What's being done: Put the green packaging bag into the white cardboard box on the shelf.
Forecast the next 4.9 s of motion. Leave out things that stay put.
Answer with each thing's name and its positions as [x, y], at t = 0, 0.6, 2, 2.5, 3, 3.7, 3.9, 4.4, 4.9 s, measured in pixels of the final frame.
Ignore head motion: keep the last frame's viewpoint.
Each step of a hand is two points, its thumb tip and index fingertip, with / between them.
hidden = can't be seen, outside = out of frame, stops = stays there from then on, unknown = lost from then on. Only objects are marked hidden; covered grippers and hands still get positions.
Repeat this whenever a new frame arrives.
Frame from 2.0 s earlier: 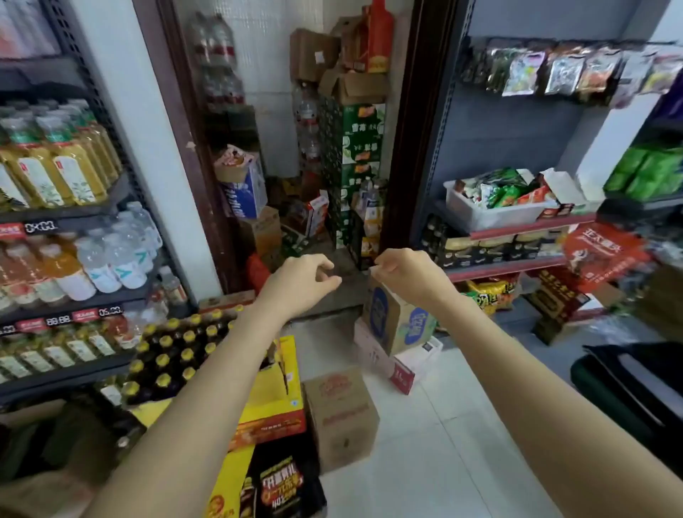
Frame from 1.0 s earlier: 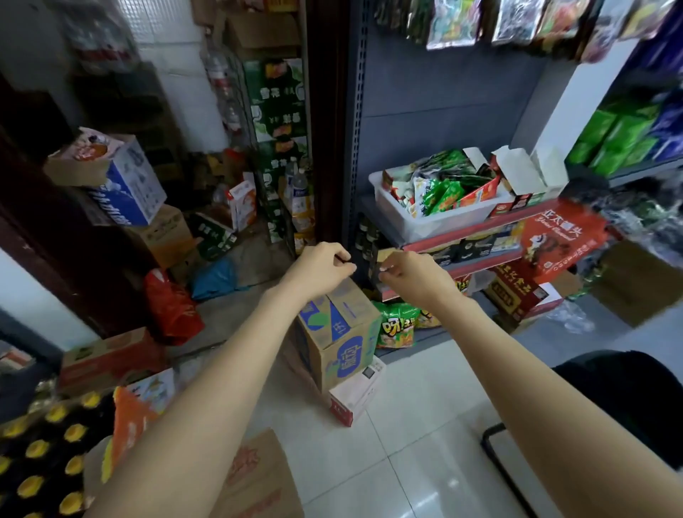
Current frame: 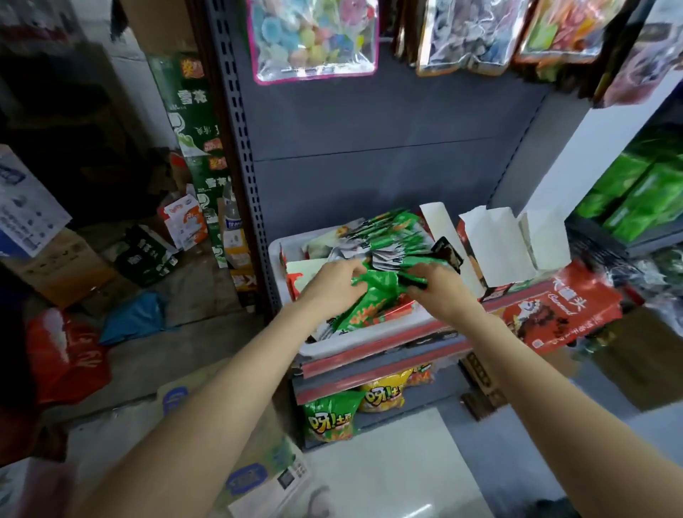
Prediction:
green and white snack packet: hidden [403, 250] [482, 209] [542, 218] [524, 202] [497, 230] stops
left hand: [364, 281]/[365, 270] [387, 247]/[375, 241] [487, 206]/[468, 197] [542, 212]/[531, 188] [497, 220]/[493, 198] [495, 213]/[497, 205] [497, 214]/[493, 202] [471, 213]/[466, 206] [336, 250]/[323, 244]
right hand: [405, 288]/[408, 269] [434, 246]/[425, 229] [512, 220]/[505, 221] [555, 207]/[550, 197] [538, 195]/[539, 191] [514, 207]/[509, 209] [512, 207]/[506, 207] [486, 216]/[476, 213] [373, 241]/[363, 225]

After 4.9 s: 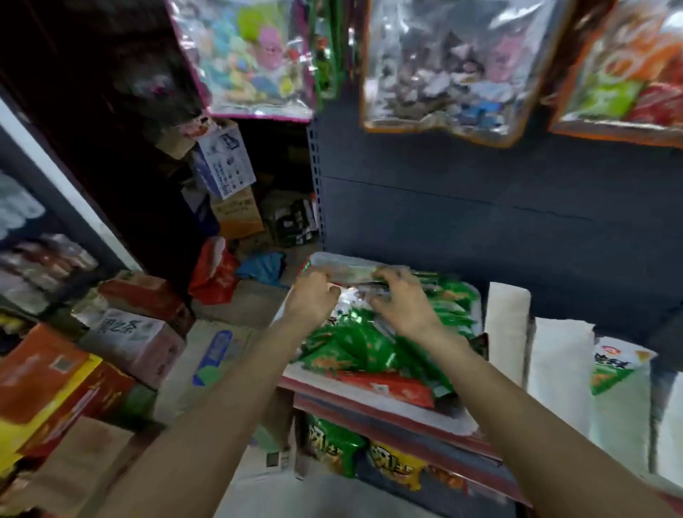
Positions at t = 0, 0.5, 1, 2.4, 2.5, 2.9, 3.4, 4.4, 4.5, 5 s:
red snack packet: [301, 270] [302, 269] [275, 264] [554, 294] [547, 290] [526, 286] [524, 275] [498, 311] [496, 311] [501, 304]
left hand: [332, 285]/[330, 274] [293, 276]/[292, 286] [262, 240]/[259, 246] [478, 282]/[495, 275] [483, 274]/[501, 267] [488, 284]/[495, 287] [476, 283]/[493, 282] [483, 286]/[497, 276] [491, 286]/[497, 276] [359, 269]/[363, 265]
right hand: [368, 295]/[375, 273] [300, 291]/[314, 263] [266, 276]/[284, 236] [583, 277]/[590, 266] [571, 266]/[581, 254] [542, 263]/[542, 255] [535, 251]/[529, 243] [518, 286]/[512, 281] [516, 284]/[510, 284] [433, 278]/[424, 266]

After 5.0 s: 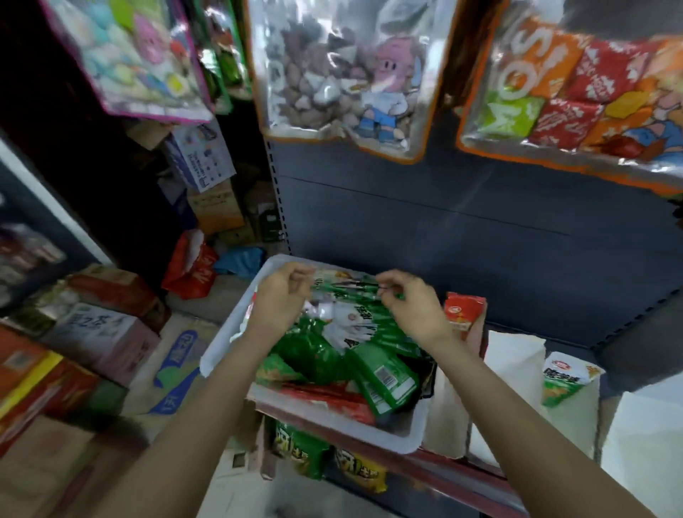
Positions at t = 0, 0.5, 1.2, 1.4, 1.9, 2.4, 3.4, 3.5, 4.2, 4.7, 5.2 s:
cream enoki mushroom packet: [269, 296] [269, 296] [273, 298] [257, 293] [299, 259] [495, 325] outside outside [641, 430] [639, 425] [634, 424]
left hand: [305, 278]/[311, 273] [241, 292]/[253, 282] [259, 290]/[261, 277] [246, 270]/[254, 268] [265, 245]/[262, 220] [471, 323]/[479, 302] [621, 406]/[629, 388] [619, 400]/[629, 385] [612, 400]/[634, 397] [619, 402]/[634, 393] [613, 397]/[626, 388]
right hand: [382, 289]/[375, 276] [273, 296]/[290, 273] [281, 295]/[296, 277] [284, 296]/[294, 272] [307, 264]/[300, 261] [516, 334]/[517, 318] outside outside outside/[675, 405] outside/[670, 401] [669, 407]/[658, 405]

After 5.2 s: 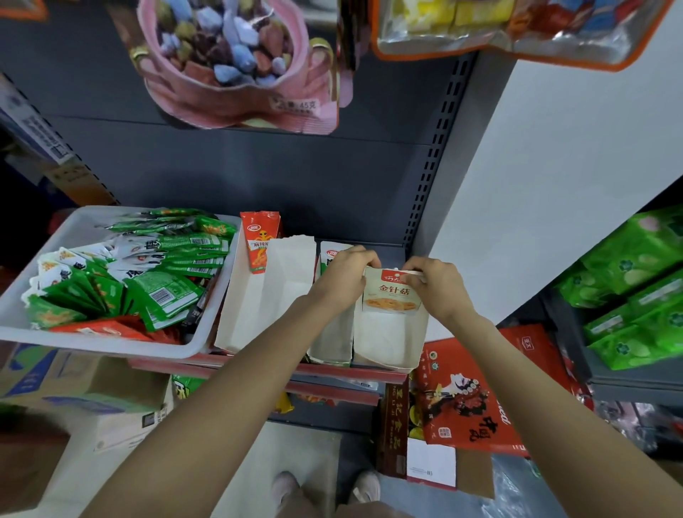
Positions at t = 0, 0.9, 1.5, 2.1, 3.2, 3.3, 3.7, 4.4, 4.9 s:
cream enoki mushroom packet: [392, 293] [389, 294] [390, 307] [383, 307] [386, 300] stops
green and white snack packet: hidden hidden hidden hidden [125, 261] [118, 253] [231, 236] [330, 264] [333, 280]
left hand: [360, 272]/[374, 263] [358, 278]/[372, 267] [363, 279]/[373, 270] [352, 273]/[354, 255] [115, 241]/[124, 242] [114, 227]/[118, 217] [224, 231]/[225, 220] [300, 248]/[321, 234] [300, 247]/[321, 238]
right hand: [404, 272]/[401, 272] [403, 279]/[396, 277] [400, 279]/[400, 274] [383, 275]/[377, 262] [135, 251]/[163, 243] [139, 231]/[160, 234] [247, 228]/[236, 221] [350, 249]/[341, 247] [349, 260]/[345, 251]

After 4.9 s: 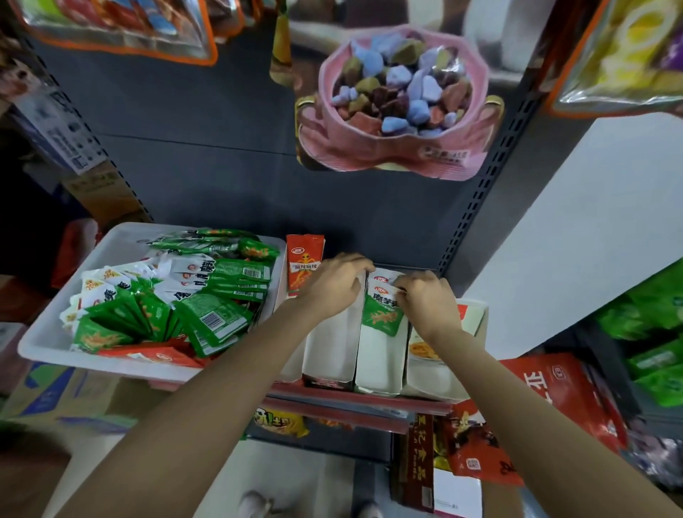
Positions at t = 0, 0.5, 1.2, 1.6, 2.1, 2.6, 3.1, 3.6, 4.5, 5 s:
green and white snack packet: [383, 308] [380, 306] [367, 306] [367, 306] [367, 306] [367, 306] hidden hidden hidden hidden
green and white snack packet: hidden hidden [186, 268] [175, 275] [272, 259] [395, 289] [383, 307] [372, 307] [349, 308] [349, 308]
green and white snack packet: hidden hidden hidden hidden hidden hidden hidden hidden [157, 275] [263, 265]
left hand: [353, 274]/[373, 264] [328, 274]/[344, 260] [169, 270]/[186, 245] [168, 277]/[177, 265] [273, 262]/[269, 253] [338, 280]/[363, 252] [336, 275]/[363, 252] [314, 266]/[328, 251] [167, 272]/[173, 249] [291, 268]/[287, 265]
right hand: [401, 288]/[394, 278] [389, 289]/[384, 273] [192, 278]/[215, 249] [216, 279]/[213, 280] [303, 251]/[298, 238] [414, 267]/[413, 247] [408, 300]/[406, 290] [349, 281]/[347, 271] [209, 270]/[200, 271] [312, 256]/[308, 235]

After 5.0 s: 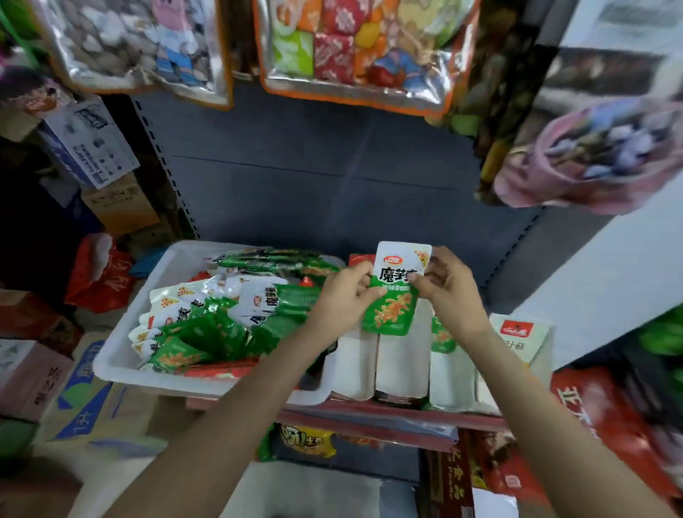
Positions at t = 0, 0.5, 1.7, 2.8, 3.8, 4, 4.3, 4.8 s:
green and white snack packet: [396, 288] [496, 315] [460, 315] [460, 315] hidden hidden hidden hidden
green and white snack packet: hidden [311, 301] [311, 301] [373, 279] [449, 334] [448, 332] [456, 330] [456, 330]
left hand: [383, 288]/[378, 286] [425, 298]/[432, 264] [290, 292]/[300, 277] [357, 283]/[354, 284] [420, 299]/[431, 267] [419, 297]/[429, 265] [339, 290]/[345, 273] [253, 315]/[262, 294]
right hand: [407, 277]/[409, 257] [490, 297]/[488, 281] [340, 300]/[337, 281] [380, 277]/[373, 263] [471, 318]/[455, 304] [466, 332]/[457, 306] [393, 307]/[385, 289] [284, 324]/[287, 298]

